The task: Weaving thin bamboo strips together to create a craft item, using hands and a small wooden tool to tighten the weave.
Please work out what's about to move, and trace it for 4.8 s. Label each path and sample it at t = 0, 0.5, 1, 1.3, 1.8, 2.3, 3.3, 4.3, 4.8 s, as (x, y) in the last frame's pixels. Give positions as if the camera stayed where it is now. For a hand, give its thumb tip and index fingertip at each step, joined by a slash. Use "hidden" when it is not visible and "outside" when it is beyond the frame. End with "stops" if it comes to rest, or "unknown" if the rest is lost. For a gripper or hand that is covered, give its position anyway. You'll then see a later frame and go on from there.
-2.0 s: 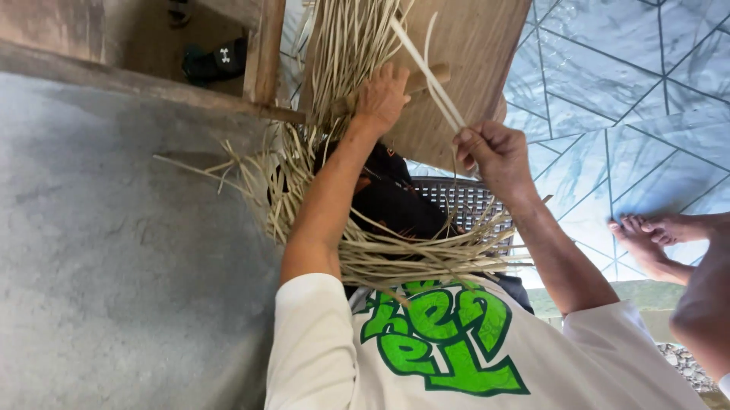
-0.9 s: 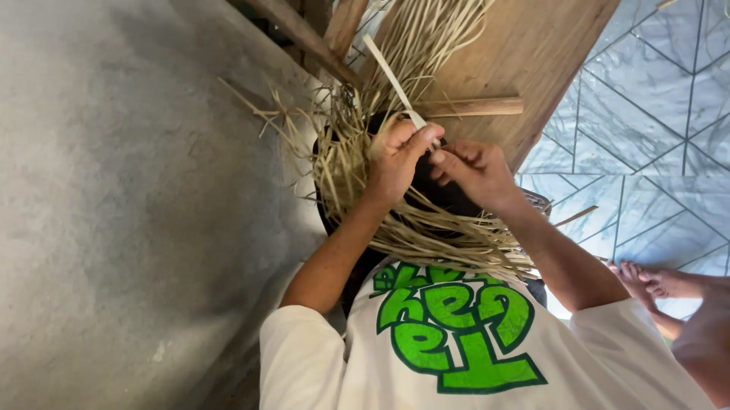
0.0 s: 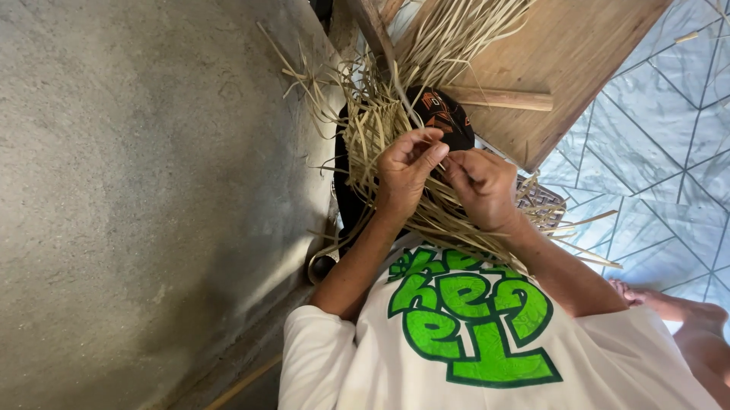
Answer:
loose thin bamboo strip: (413, 116) (425, 135) (423, 121) (408, 136) (400, 137) (402, 50) (409, 133) (470, 94) (435, 138)
left hand: (447, 147)/(441, 133) (442, 142)/(442, 149) (403, 124)/(407, 123) (431, 144)/(434, 140) (417, 133)/(424, 128) (202, 150)/(199, 115) (312, 133)/(310, 151) (327, 100)/(333, 115) (431, 146)/(449, 136)
right hand: (445, 163)/(446, 164) (447, 162)/(448, 167) (446, 168)/(451, 176) (434, 162)/(435, 164) (451, 144)/(446, 144) (587, 83)/(581, 80) (490, 154)/(485, 141) (590, 150)/(587, 135) (444, 191)/(436, 174)

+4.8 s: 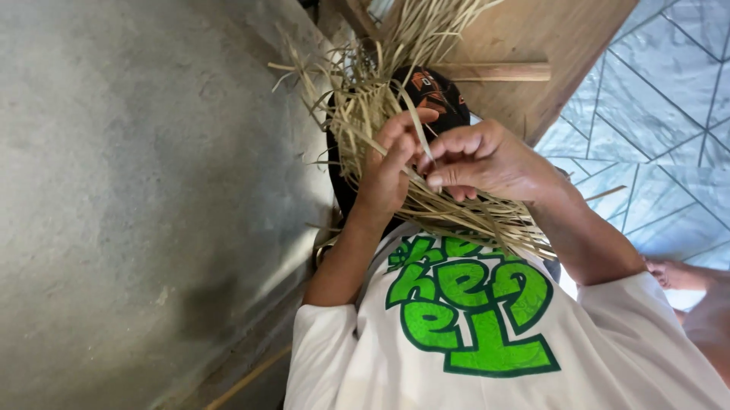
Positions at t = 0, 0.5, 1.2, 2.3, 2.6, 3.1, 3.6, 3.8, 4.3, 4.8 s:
loose thin bamboo strip: (417, 128) (407, 112) (424, 69) (414, 135) (416, 154) (412, 163) (446, 89) (428, 59) (456, 45) hidden
left hand: (413, 137)/(433, 125) (312, 95)/(318, 100) (413, 136)/(418, 117) (407, 148)/(412, 148) (414, 165)/(412, 170) (405, 160)/(399, 157) (401, 103)/(407, 101) (347, 79)/(349, 78) (412, 47)/(402, 18) (286, 98)/(276, 86)
right hand: (431, 182)/(421, 165) (515, 130)/(510, 124) (439, 121)/(434, 114) (418, 149)/(421, 149) (419, 165)/(419, 171) (423, 164)/(421, 173) (522, 78)/(519, 88) (608, 33)/(640, 6) (473, 69)/(465, 73) (441, 100)/(440, 97)

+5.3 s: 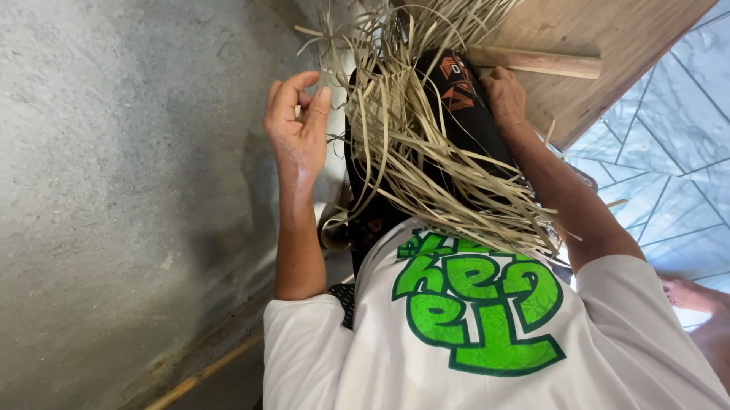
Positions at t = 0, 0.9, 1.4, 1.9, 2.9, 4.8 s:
loose thin bamboo strip: hidden (365, 138) (449, 64) (437, 144) (410, 105) (392, 67)
left hand: (323, 92)/(317, 79) (194, 141)/(247, 119) (445, 209)/(429, 181) (490, 262)/(509, 226) (312, 49)/(325, 55) (332, 119)/(333, 126)
right hand: (480, 84)/(480, 82) (456, 135)/(450, 139) (483, 91)/(488, 95) (490, 169)/(487, 152) (549, 182)/(537, 179) unknown

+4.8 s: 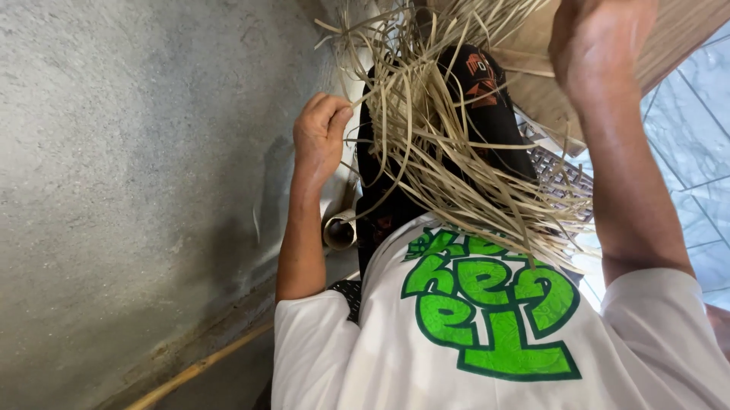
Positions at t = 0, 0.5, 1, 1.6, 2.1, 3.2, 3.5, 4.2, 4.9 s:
loose thin bamboo strip: (416, 59) (388, 55) (416, 66) (436, 96) (448, 149) (430, 115) (385, 115) (356, 130) (410, 162)
partly woven bamboo strip piece: (422, 131) (410, 128) (414, 125) (422, 134) (418, 147) (424, 144) (424, 145) (420, 145) (420, 151)
left hand: (352, 108)/(352, 116) (362, 109)/(362, 110) (380, 113)/(383, 103) (394, 129)/(397, 121) (387, 120)/(391, 118) (388, 113)/(383, 127) (388, 114)/(390, 117) (379, 121)/(381, 119) (380, 116)/(386, 115)

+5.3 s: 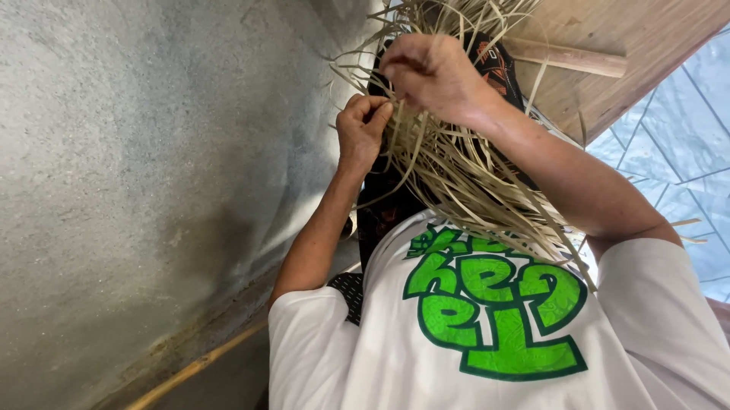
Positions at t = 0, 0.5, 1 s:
right hand: (389, 72)/(385, 84) (414, 100)/(414, 90) (404, 97)/(416, 104)

